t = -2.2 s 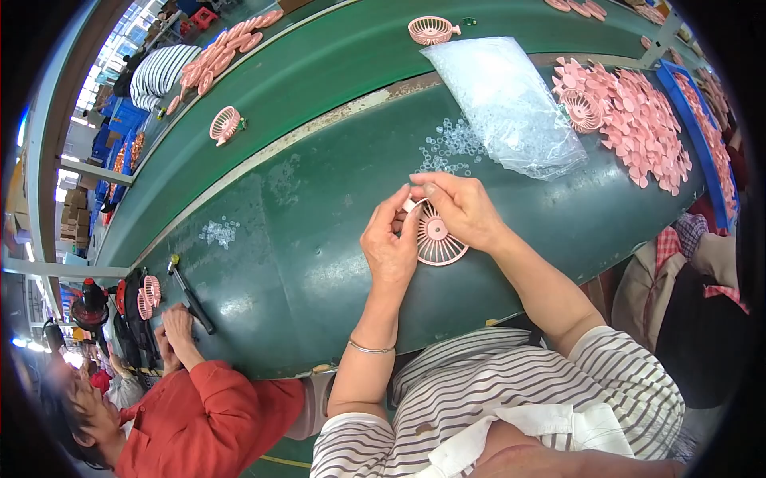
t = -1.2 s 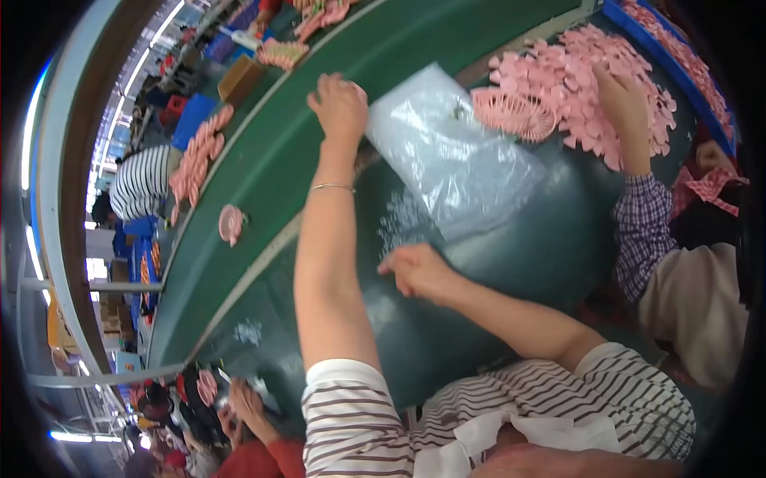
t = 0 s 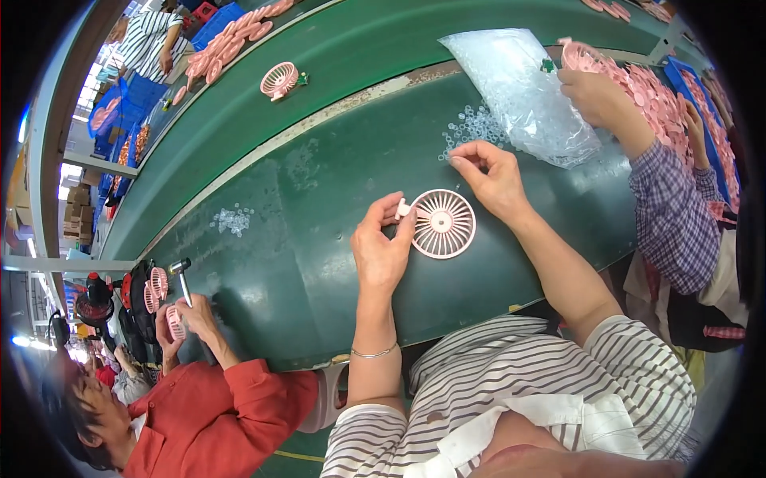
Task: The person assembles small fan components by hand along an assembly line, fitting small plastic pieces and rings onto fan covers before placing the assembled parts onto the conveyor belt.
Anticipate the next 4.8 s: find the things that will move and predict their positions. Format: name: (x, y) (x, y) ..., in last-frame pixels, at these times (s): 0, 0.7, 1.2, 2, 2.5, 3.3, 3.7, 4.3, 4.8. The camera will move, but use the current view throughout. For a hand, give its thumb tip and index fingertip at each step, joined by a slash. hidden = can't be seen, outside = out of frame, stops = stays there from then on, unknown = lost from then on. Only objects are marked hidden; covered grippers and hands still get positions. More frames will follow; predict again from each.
pink fan cover: (442, 223) (443, 217) (542, 90) (560, 96) stops
pink fan cover: (279, 80) (279, 80) (279, 80) (423, 106) (480, 215) (473, 222) (471, 219) (467, 223) (451, 213)
left hand: (414, 213)/(398, 198) (415, 200)/(399, 186) (487, 62)/(472, 62) (378, 110)/(367, 96) (443, 189)/(429, 176) (448, 196)/(434, 180) (450, 195)/(434, 183) (451, 197)/(434, 185) (432, 187)/(409, 164)
right hand: (454, 163)/(453, 159) (448, 166)/(443, 164) (458, 150)/(454, 155) (469, 146)/(466, 146) (454, 161)/(452, 157) (454, 167)/(451, 164) (450, 174)/(447, 172) (451, 175)/(446, 174) (459, 167)/(438, 151)

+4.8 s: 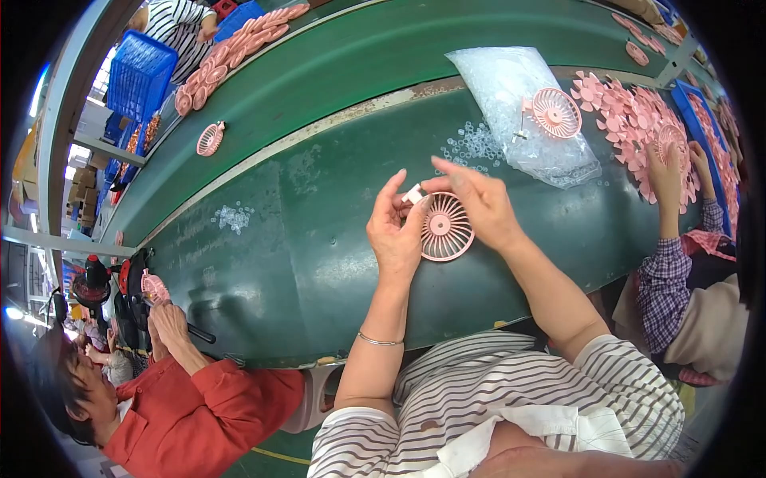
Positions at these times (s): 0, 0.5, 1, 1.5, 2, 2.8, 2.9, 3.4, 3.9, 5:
pink fan cover: (442, 226) (408, 217) (443, 160) (531, 125) (594, 104) (594, 104) (594, 104) (594, 104) hidden hidden
pink fan cover: (209, 140) (209, 140) (209, 140) (209, 140) (274, 74) (475, 241) (469, 239) (468, 226) (589, 122) (594, 124)
left hand: (426, 200)/(405, 175) (383, 193)/(371, 179) (417, 138)/(404, 123) (342, 72)/(321, 63) (286, 115)/(279, 123) (439, 231)/(406, 205) (438, 234)/(409, 212) (433, 210)/(419, 192) (559, 105)/(545, 105) (383, 190)/(386, 176)
right hand: (453, 181)/(434, 164) (472, 156)/(463, 151) (453, 210)/(454, 203) (457, 203)/(460, 197) (454, 199)/(452, 197) (459, 168)/(457, 163) (458, 171)/(456, 166) (454, 171)/(451, 168) (452, 171)/(447, 169) (474, 145)/(470, 143)

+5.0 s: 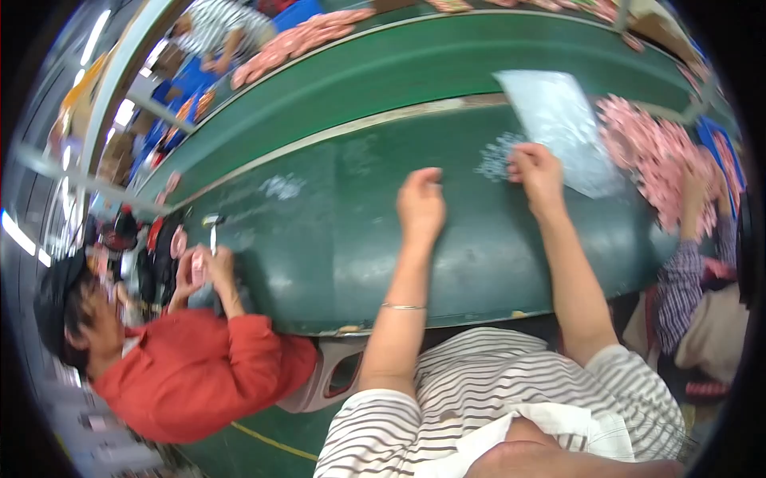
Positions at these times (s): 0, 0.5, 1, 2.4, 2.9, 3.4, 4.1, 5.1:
clear plastic bag of rings: (558, 127) (556, 118) (573, 125) (569, 148) stops
left hand: (435, 179)/(440, 168) (494, 197)/(495, 184) (571, 194)/(573, 189) (590, 165)/(610, 159) (630, 226)/(629, 223) (515, 166)/(528, 160) (473, 169)/(484, 151) (290, 135)/(279, 128)
right hand: (518, 154)/(515, 152) (586, 133)/(586, 126) (595, 142)/(597, 138) (688, 168)/(687, 163) unknown

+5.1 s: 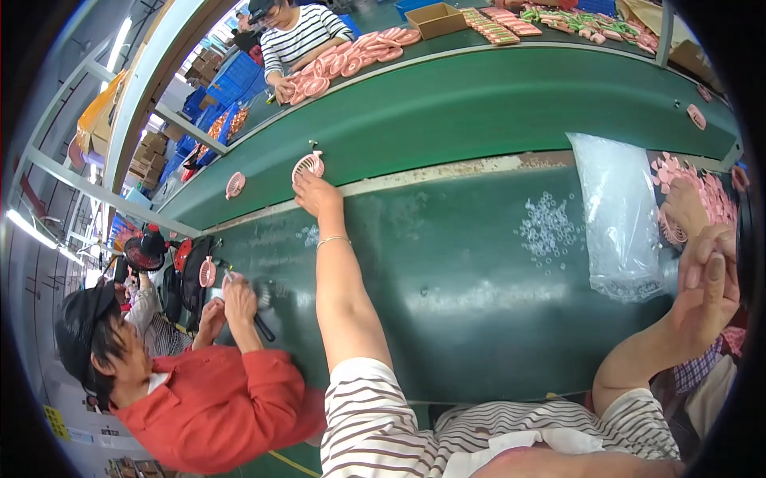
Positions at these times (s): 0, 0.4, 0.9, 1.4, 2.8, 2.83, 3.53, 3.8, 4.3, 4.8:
pink fan cover: (308, 171) (369, 181) (526, 316) (537, 315) (537, 320) (537, 321) (533, 318) (529, 316) (526, 311) (524, 307)
left hand: (320, 180)/(307, 171) (392, 183)/(385, 182) (485, 260)/(475, 247) (507, 283)/(504, 264) (524, 291)/(519, 265) (525, 291)/(520, 265) (523, 290)/(512, 273) (520, 287)/(508, 272) (515, 279)/(500, 252) (513, 277)/(507, 254)
right hand: (716, 262)/(720, 230) (687, 267)/(692, 241) (654, 253)/(650, 232) (541, 259)/(537, 252) (532, 265)/(528, 259) (533, 265)/(529, 260) (531, 270)/(527, 265) (529, 272)/(522, 266) (537, 281)/(534, 253) (535, 278)/(527, 254)

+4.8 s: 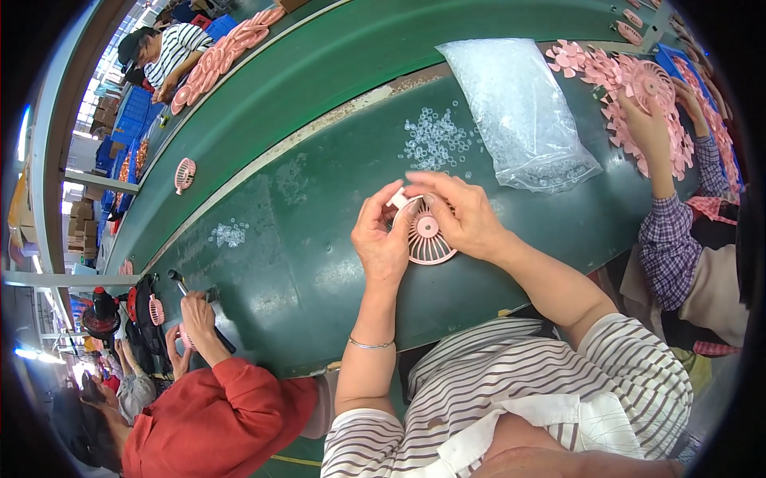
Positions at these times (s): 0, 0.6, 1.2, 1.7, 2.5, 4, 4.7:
pink fan cover: (427, 229) (361, 205) (559, 89) stops
pink fan cover: (184, 174) (184, 174) (184, 174) (184, 174) (246, 114) (444, 234) (443, 234)
left hand: (413, 204)/(399, 183) (338, 186)/(326, 179) (509, 72)/(504, 65) (271, 126)/(250, 128) (279, 146)/(270, 135) (425, 212)/(413, 191) (430, 210)/(415, 202)
right hand: (432, 196)/(414, 174) (453, 165)/(460, 157) (444, 190)/(448, 174) (451, 173)/(454, 168) (447, 186)/(439, 180) (433, 188)/(430, 184) (433, 191)/(429, 187)

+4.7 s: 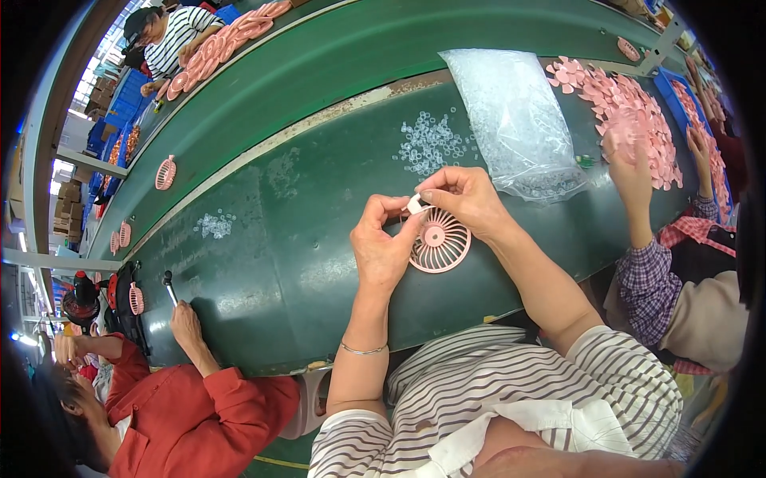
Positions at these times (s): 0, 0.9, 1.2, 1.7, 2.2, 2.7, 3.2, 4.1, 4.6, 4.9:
pink fan cover: (436, 238) (431, 238) (345, 192) (593, 115) (593, 115) hidden hidden hidden hidden hidden
pink fan cover: (165, 173) (165, 173) (165, 173) (165, 173) (165, 173) (129, 125) (335, 233) (441, 235) (437, 240) (436, 239)
left hand: (421, 214)/(406, 204) (404, 209)/(394, 190) (319, 189)/(320, 182) (517, 93)/(500, 82) (210, 157)/(190, 155) (211, 138)/(210, 141) (406, 197)/(392, 193) (421, 212)/(405, 199) stops
right hand: (425, 194)/(421, 191) (420, 200)/(410, 194) (451, 162)/(452, 161) (434, 186)/(439, 179) (438, 183)/(442, 181) (446, 183)/(449, 181) (432, 168)/(437, 168) (438, 176)/(434, 172) (431, 191)/(427, 187) (431, 193)/(426, 190)

